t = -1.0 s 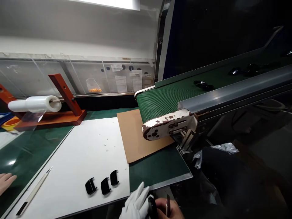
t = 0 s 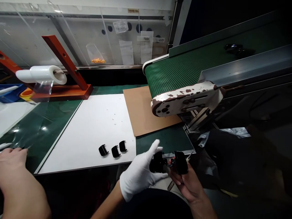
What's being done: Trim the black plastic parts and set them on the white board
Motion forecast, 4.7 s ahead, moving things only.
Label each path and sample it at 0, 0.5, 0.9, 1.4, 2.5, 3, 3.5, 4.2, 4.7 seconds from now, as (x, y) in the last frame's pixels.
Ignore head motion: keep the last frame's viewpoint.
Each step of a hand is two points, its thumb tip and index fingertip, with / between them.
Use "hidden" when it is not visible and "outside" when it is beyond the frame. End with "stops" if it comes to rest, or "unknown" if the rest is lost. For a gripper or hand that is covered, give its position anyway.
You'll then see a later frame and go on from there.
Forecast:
glossy black plastic cover: (157, 162) (156, 167) (154, 171) (150, 181) (151, 174) (151, 179) (145, 137) (141, 130) (141, 130)
glossy black plastic cover: (181, 162) (178, 165) (177, 168) (174, 177) (165, 169) (159, 174) (184, 167) (168, 168) (165, 173)
small plastic sprue: (169, 162) (167, 165) (166, 168) (163, 175) hidden hidden (174, 170) (179, 168) (176, 173)
slim trimming knife: (182, 167) (182, 169) (188, 170) (185, 178) hidden (175, 177) (192, 179) (187, 171) (185, 168)
left hand: (166, 176)/(158, 139) (164, 176)/(164, 149) (160, 177)/(161, 153) (159, 186)/(160, 159) (167, 182)/(155, 156) (157, 188)/(160, 181) (149, 142)/(149, 135) (171, 188)/(173, 148) (170, 179)/(170, 154)
right hand: (176, 161)/(172, 162) (172, 162)/(167, 164) (169, 167)/(166, 167) (169, 180)/(167, 184) (159, 168)/(154, 165) (160, 176)/(160, 182) (180, 171)/(178, 175) (176, 166)/(173, 171) (174, 165)/(171, 166)

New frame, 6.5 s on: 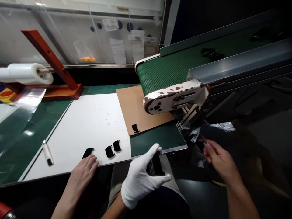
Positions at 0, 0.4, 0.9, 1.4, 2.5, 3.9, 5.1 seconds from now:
glossy black plastic cover: (157, 164) (159, 170) (160, 175) (159, 174) (156, 170) stops
slim trimming knife: (203, 141) (191, 149) (164, 166) hidden hidden hidden hidden
left hand: (169, 175)/(159, 144) (173, 187)/(155, 145) (172, 192)/(157, 147) (172, 189)/(157, 147) (168, 183)/(154, 146) (170, 184)/(154, 145) (171, 181)/(157, 147)
right hand: (205, 143)/(200, 140) (167, 203)/(167, 175) outside/(164, 172) (160, 213)/(166, 171) (157, 201)/(165, 174) (158, 205)/(168, 171) (157, 207)/(167, 172)

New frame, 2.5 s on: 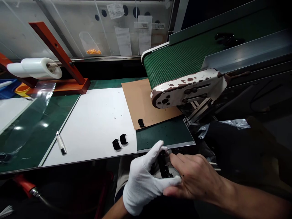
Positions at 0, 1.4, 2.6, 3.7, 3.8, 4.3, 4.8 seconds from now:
glossy black plastic cover: (163, 165) (165, 166) (164, 166) (164, 166) (164, 165) (154, 162) (135, 154)
slim trimming knife: hidden hidden hidden hidden hidden (189, 156) (190, 168)
left hand: (176, 178)/(161, 140) (179, 180)/(163, 140) (180, 177)/(165, 142) (179, 179)/(163, 140) (178, 178)/(162, 140) (168, 168)/(153, 136) (140, 153)/(135, 132)
right hand: (166, 195)/(172, 169) (167, 200)/(175, 167) (166, 202)/(175, 167) (166, 203)/(175, 168) (165, 200)/(175, 169) (196, 153)/(176, 161) (175, 166)/(177, 165)

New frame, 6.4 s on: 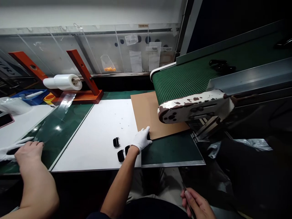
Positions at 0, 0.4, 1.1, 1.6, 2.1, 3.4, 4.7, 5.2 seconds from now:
glossy black plastic cover: (148, 136) (154, 142) (173, 179) (173, 180) (171, 175) (166, 169) (167, 172) (172, 181)
slim trimming knife: (188, 202) (190, 181) (182, 171) (180, 169) (179, 168) hidden (191, 170) hidden
left hand: (152, 135)/(151, 129) (160, 149)/(154, 128) (192, 210)/(171, 153) (189, 200)/(176, 154) (189, 199)/(170, 151) (182, 189)/(162, 148) (183, 194)/(161, 147) (188, 202)/(170, 152)
right hand: (184, 190)/(180, 199) (190, 182)/(185, 185) outside/(186, 185) (172, 215)/(186, 184) (173, 210)/(184, 180) (164, 199)/(180, 182) (190, 206)/(186, 179) outside/(180, 179)

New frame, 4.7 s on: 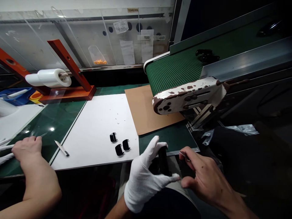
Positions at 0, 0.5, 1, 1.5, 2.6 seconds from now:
glossy black plastic cover: (163, 161) (169, 168) (168, 167) (167, 162) (162, 157)
slim trimming knife: (185, 156) hidden hidden hidden (190, 172)
left hand: (178, 178)/(156, 137) (183, 185)/(165, 140) (183, 182)/(162, 138) (182, 178)/(161, 136) (171, 166)/(159, 136)
right hand: (184, 187)/(181, 165) (172, 209)/(175, 166) (171, 202)/(175, 167) (171, 194)/(174, 165) (172, 170)/(170, 163)

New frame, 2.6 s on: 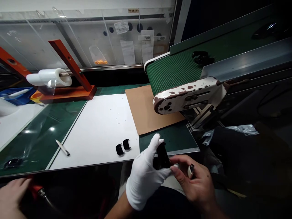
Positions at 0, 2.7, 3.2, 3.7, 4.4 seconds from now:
glossy black plastic cover: (163, 156) hidden hidden (118, 133) (118, 133)
slim trimming knife: (191, 171) hidden hidden (196, 160) (196, 158)
pair of black plastic parts on a sprue: (203, 59) (214, 2) (186, 118) (175, 162) (178, 167)
left hand: (171, 165)/(159, 135) (194, 25)/(195, 28) (169, 132)/(178, 114) (164, 175)/(169, 146) (171, 179)/(167, 148)

